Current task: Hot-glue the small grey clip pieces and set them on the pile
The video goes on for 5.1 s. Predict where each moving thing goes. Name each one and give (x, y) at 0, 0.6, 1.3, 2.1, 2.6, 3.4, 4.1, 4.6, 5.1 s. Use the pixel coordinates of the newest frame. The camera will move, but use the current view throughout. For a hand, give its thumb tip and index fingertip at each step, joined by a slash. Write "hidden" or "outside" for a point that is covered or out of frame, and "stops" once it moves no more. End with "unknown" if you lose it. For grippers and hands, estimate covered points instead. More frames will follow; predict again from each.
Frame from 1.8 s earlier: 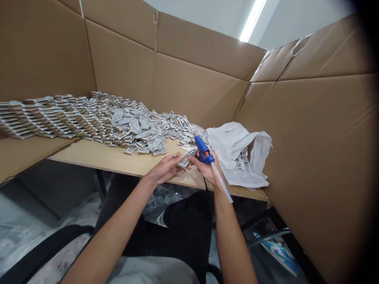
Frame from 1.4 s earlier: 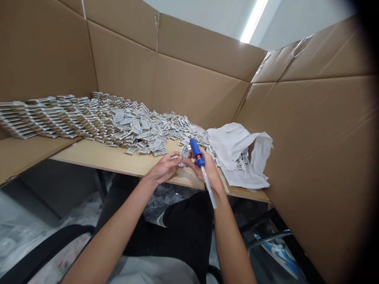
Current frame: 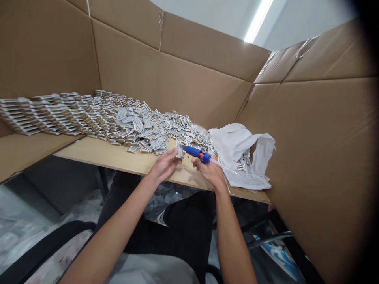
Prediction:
blue hot glue gun: (197, 154) (198, 155) (198, 153) (207, 152) (209, 154) (197, 160) (198, 160) (194, 161) (216, 150)
small grey clip piece: (179, 150) (180, 151) (181, 150) (179, 154) (184, 156) (182, 160) (182, 161) (181, 163) (181, 160)
left hand: (180, 150)/(180, 152) (179, 149)/(179, 152) (184, 154)/(185, 151) (186, 157)/(178, 151) (187, 155)/(183, 159) (184, 155)/(182, 159) (184, 156)/(182, 160) (184, 156)/(180, 161) (182, 159)/(180, 162)
right hand: (191, 156)/(194, 167) (191, 157)/(199, 168) (190, 155)/(194, 163) (200, 154)/(201, 163) (202, 157)/(204, 165) (190, 163)/(196, 170) (191, 163)/(198, 172) (186, 165)/(194, 172) (207, 151)/(215, 160)

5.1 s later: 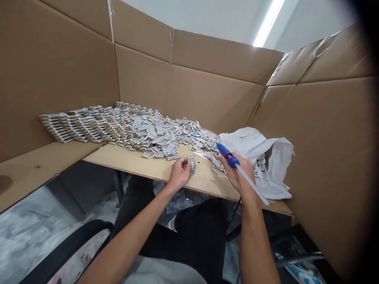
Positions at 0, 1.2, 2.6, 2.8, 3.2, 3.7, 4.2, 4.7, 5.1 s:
blue hot glue gun: (228, 155) (233, 156) (231, 156) (226, 156) (212, 160) (212, 163) (222, 156) (209, 156) (204, 157)
small grey clip piece: hidden hidden hidden hidden (190, 153) (190, 156) (197, 163) stops
right hand: (219, 157)/(227, 166) (225, 155)/(231, 166) (224, 155)/(229, 165) (219, 156)/(225, 166) (212, 169)/(212, 167) (213, 171)/(212, 168) (213, 159)/(211, 158) (201, 159)/(200, 160) (201, 160)/(200, 162)

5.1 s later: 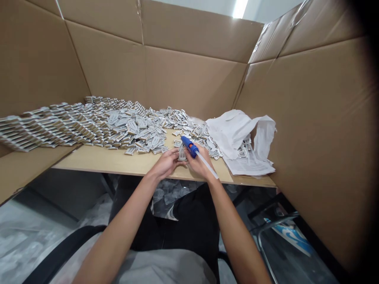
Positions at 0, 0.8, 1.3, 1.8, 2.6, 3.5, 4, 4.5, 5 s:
blue hot glue gun: (189, 146) (189, 146) (192, 152) (190, 153) (180, 151) (190, 154) stops
small grey clip piece: (182, 154) (180, 151) (175, 150) (175, 148) (173, 148) (175, 154) stops
right hand: (186, 150)/(186, 152) (186, 149)/(187, 150) (187, 157)/(186, 156) (186, 157)/(187, 158) (186, 157)/(184, 155) (184, 158)/(189, 160) stops

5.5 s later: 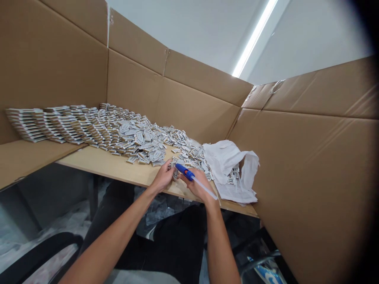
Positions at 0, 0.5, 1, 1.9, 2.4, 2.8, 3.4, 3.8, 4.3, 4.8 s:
blue hot glue gun: (185, 172) (217, 164) (212, 165) (200, 173) (199, 173) (204, 169) (204, 162) (196, 163) (194, 163) (190, 165)
small grey clip piece: (175, 171) (165, 160) hidden hidden hidden hidden hidden hidden hidden hidden
small grey clip piece: hidden (171, 170) (171, 170) (170, 165) (177, 169) (175, 168) (184, 169) (181, 169) stops
left hand: (178, 167)/(177, 165) (168, 158)/(166, 161) (155, 122)/(152, 119) (175, 167)/(174, 170) (183, 164)/(179, 167) (179, 165)/(180, 166) (186, 169)/(183, 167) (184, 170)/(186, 171) (184, 181)/(188, 172) (183, 179)/(185, 173)
right hand: (180, 175)/(182, 179) (209, 164)/(210, 172) (205, 164)/(207, 172) (201, 181)/(201, 179) (201, 182)/(201, 181) (199, 176)/(198, 175) (193, 163)/(193, 164) (187, 164)/(188, 164) (187, 172)/(189, 167) (188, 176)/(189, 170)

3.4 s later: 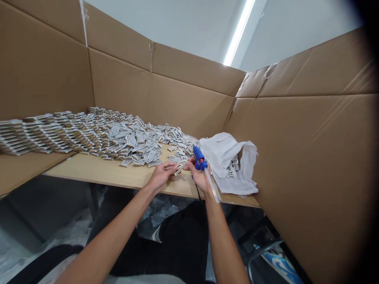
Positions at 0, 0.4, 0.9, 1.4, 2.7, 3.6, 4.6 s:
blue hot glue gun: (200, 158) (192, 160) (189, 161) (186, 162) (190, 163) (185, 169) (188, 162)
small grey clip piece: (179, 167) (176, 168) (177, 171) (176, 171) (174, 170) (170, 165) (170, 164)
left hand: (181, 167)/(178, 165) (179, 169)/(181, 169) (181, 180)/(185, 170) (179, 178)/(182, 171) (178, 167)/(176, 166) (177, 170)/(176, 164) (176, 167)/(170, 165)
right hand: (187, 161)/(189, 161) (182, 162)/(183, 162) (183, 170)/(185, 164) (184, 174)/(185, 168) (184, 168)/(186, 170) (180, 173)/(182, 177) (183, 166)/(186, 170)

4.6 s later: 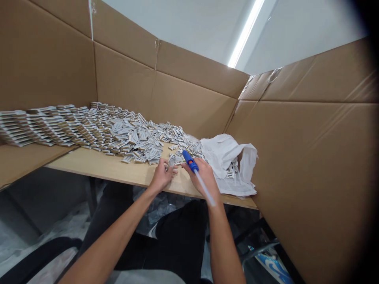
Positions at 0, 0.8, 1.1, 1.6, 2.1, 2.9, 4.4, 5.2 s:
blue hot glue gun: (190, 161) (191, 169) (191, 169) (190, 170) (186, 170) (204, 165) (200, 172) (199, 173)
small grey clip piece: (171, 163) (175, 170) (176, 170) (175, 170) (175, 170) (140, 133) hidden hidden
small grey clip piece: hidden hidden hidden hidden hidden hidden (173, 157) (176, 169)
left hand: (177, 165)/(171, 164) (177, 166)/(174, 169) (176, 168)/(174, 170) (176, 168)/(174, 170) (176, 167)/(172, 169) (145, 136)/(143, 133) (174, 159)/(173, 157) (180, 170)/(177, 171)
right hand: (185, 165)/(188, 169) (187, 173)/(191, 178) (186, 174)/(192, 179) (186, 173)/(192, 180) (181, 175)/(185, 178) (196, 168)/(202, 173) (203, 184)/(203, 180) (200, 184)/(201, 183)

